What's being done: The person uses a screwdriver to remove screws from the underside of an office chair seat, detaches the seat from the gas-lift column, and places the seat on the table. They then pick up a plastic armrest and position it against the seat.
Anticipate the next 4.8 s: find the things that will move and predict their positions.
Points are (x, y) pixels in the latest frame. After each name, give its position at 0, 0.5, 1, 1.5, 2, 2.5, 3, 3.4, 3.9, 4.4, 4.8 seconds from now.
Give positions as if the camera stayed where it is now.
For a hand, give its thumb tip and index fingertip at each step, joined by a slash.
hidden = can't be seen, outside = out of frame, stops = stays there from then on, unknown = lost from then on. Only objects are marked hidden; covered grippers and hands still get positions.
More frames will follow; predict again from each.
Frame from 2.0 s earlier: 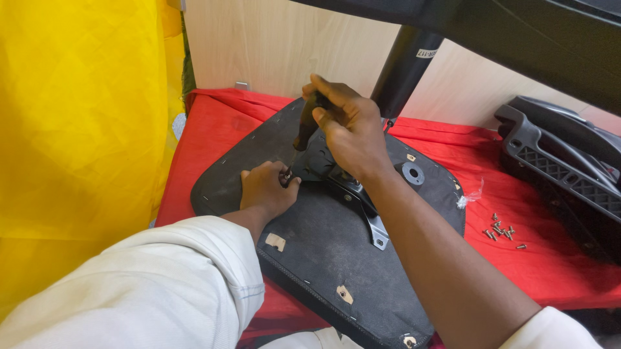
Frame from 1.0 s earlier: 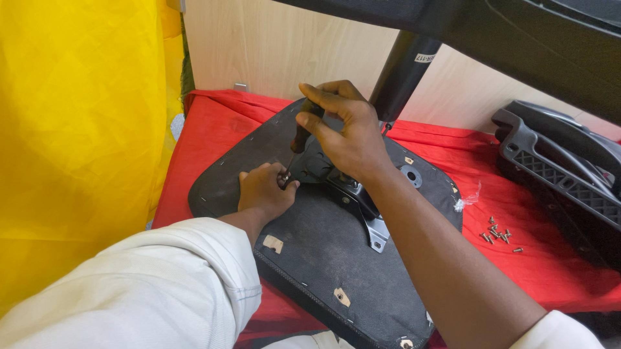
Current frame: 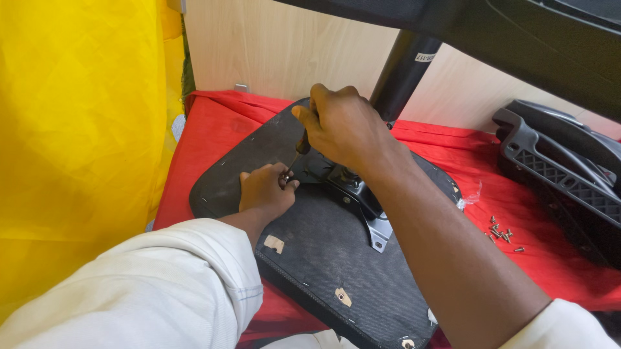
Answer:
right hand: (301, 112)/(321, 114) (301, 133)/(299, 122) (319, 146)/(309, 128) (314, 136)/(307, 111) (290, 125)/(291, 92) (304, 128)/(289, 85) (304, 122)/(292, 92) (308, 120)/(306, 87) (310, 130)/(299, 88) (307, 140)/(289, 96) (306, 138)/(294, 94)

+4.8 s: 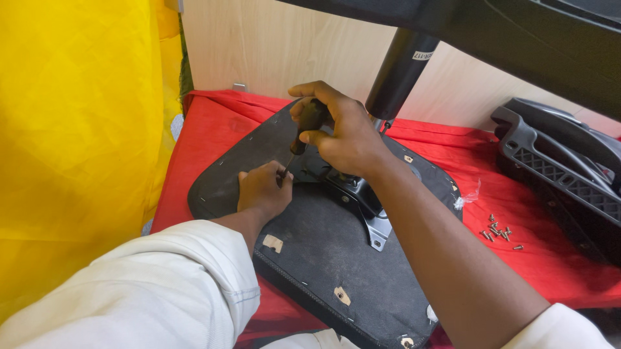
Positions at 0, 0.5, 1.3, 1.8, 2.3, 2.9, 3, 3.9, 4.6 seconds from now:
black-handled screwdriver: (300, 143) (307, 136) (361, 129) (373, 226) (368, 232) (377, 241) (377, 244) (375, 268) (434, 274)
small metal screw: (282, 174) (280, 176) hidden hidden (297, 193) (320, 207) (318, 209) (323, 216) hidden
left hand: (289, 177)/(286, 179) (284, 178)/(284, 176) (287, 184)/(286, 183) (285, 185)/(290, 179) (299, 191)/(297, 193) (317, 206)/(318, 206) (314, 205)/(317, 207) (324, 212)/(322, 223) (346, 235)/(331, 238)
right hand: (306, 137)/(293, 94) (313, 107)/(325, 77) (334, 111)/(343, 125) (325, 166)/(329, 160) (328, 193)/(327, 188) (329, 209)/(326, 204) (326, 215)/(324, 211) (332, 224)/(330, 220) (393, 229)/(386, 225)

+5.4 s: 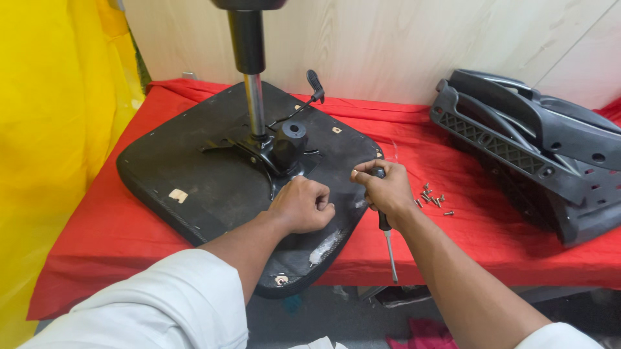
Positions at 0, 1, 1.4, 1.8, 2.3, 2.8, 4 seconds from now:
black-handled screwdriver: (384, 221) (451, 189) (446, 189) (458, 188) (444, 178) (431, 184) (418, 174)
black padded chair seat: (252, 177) (252, 177) (252, 177) (252, 177) (252, 177) (252, 177) (270, 181)
left hand: (328, 208)/(315, 210) (359, 185)/(346, 195) (359, 184)/(346, 194) (359, 185)/(347, 194) (359, 184)/(347, 193) (360, 185)/(347, 194) (277, 176)/(267, 166)
right hand: (353, 175)/(355, 175) (435, 198)/(434, 194) (426, 202)/(430, 197) (473, 165)/(465, 170) (445, 194)/(442, 194) (412, 207)/(428, 203) (371, 173)/(378, 160)

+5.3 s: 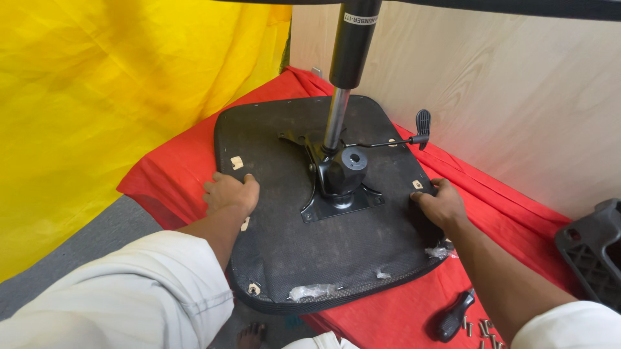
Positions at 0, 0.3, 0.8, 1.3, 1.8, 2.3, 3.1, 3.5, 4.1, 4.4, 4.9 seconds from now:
black padded chair seat: (329, 199) (334, 198) (335, 196) (333, 200) (333, 202) (368, 209) (438, 229) (441, 230) (430, 224) stops
wheeled chair base with gas-lift column and mounting plate: (353, 44) (352, 43) (353, 45) (353, 50) (361, 50) (445, 66) (557, 113) (543, 119) (540, 119) (538, 118) (532, 119)
left hand: (249, 178)/(218, 182) (245, 170)/(225, 183) (248, 161)/(224, 179) (250, 157)/(221, 180) (255, 153)/(227, 175) (308, 146)/(276, 161) (383, 162)/(349, 170) (381, 169)/(348, 177) (425, 164)/(417, 142) (493, 190)/(479, 155) (522, 186)/(493, 182)
right hand: (413, 196)/(436, 182) (413, 191)/(424, 185) (409, 180)/(417, 190) (406, 174)/(412, 189) (411, 174)/(422, 200) (464, 213)/(469, 241) (543, 285)/(544, 325) (545, 285)/(551, 325) (543, 280)/(587, 284) (535, 262)/(577, 247) (495, 225)/(503, 235)

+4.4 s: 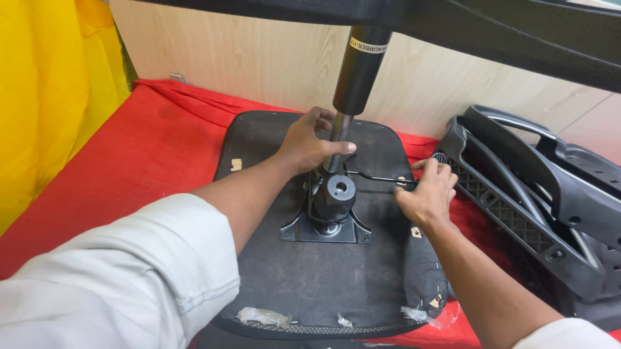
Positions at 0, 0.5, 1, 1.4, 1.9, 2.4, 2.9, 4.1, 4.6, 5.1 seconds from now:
wheeled chair base with gas-lift column and mounting plate: (360, 70) (356, 71) (357, 71) (354, 71) (356, 72) (358, 72) (284, 50) (81, 33) (81, 38) (79, 43)
left hand: (350, 150)/(329, 119) (369, 138)/(349, 139) (350, 141)/(337, 141) (348, 142)/(338, 142) (348, 141)/(338, 143) (345, 142)/(336, 151) (277, 132)/(268, 136) (105, 127)/(99, 139) (106, 114)/(110, 122) (102, 109)/(105, 122)
right hand: (400, 191)/(420, 167) (363, 175)/(372, 180) (366, 173)/(373, 184) (365, 173)/(369, 186) (353, 178)/(376, 192) (343, 176)/(362, 187) (284, 169)/(303, 177) (146, 160)/(170, 158) (146, 147)/(155, 138) (143, 174)/(149, 144)

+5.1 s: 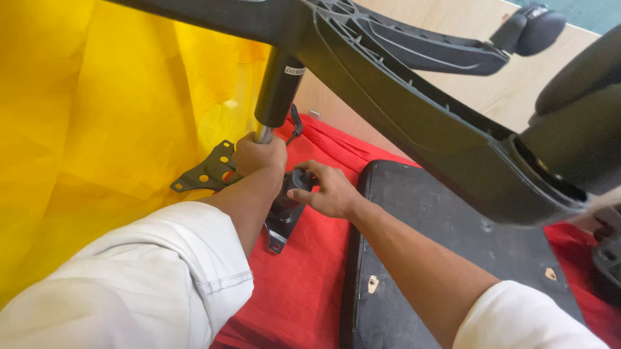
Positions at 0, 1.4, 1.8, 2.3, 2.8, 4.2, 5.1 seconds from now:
black padded chair seat: (461, 262) (461, 262) (461, 262) (461, 262) (474, 323) (465, 318) (470, 322)
wheeled chair base with gas-lift column and mounting plate: (279, 85) (266, 99) (265, 95) (260, 98) (265, 100) stops
left hand: (272, 135)/(269, 145) (279, 138)/(274, 146) (275, 150)/(260, 153) (303, 209)/(291, 201) (356, 230)/(331, 215) (361, 232)/(321, 238) (356, 236)/(327, 249)
right hand: (291, 196)/(298, 170) (303, 188)/(300, 162) (304, 189)/(306, 155) (363, 219)/(366, 196) (432, 258)/(445, 236) (505, 294)/(538, 330) (503, 271)/(526, 301)

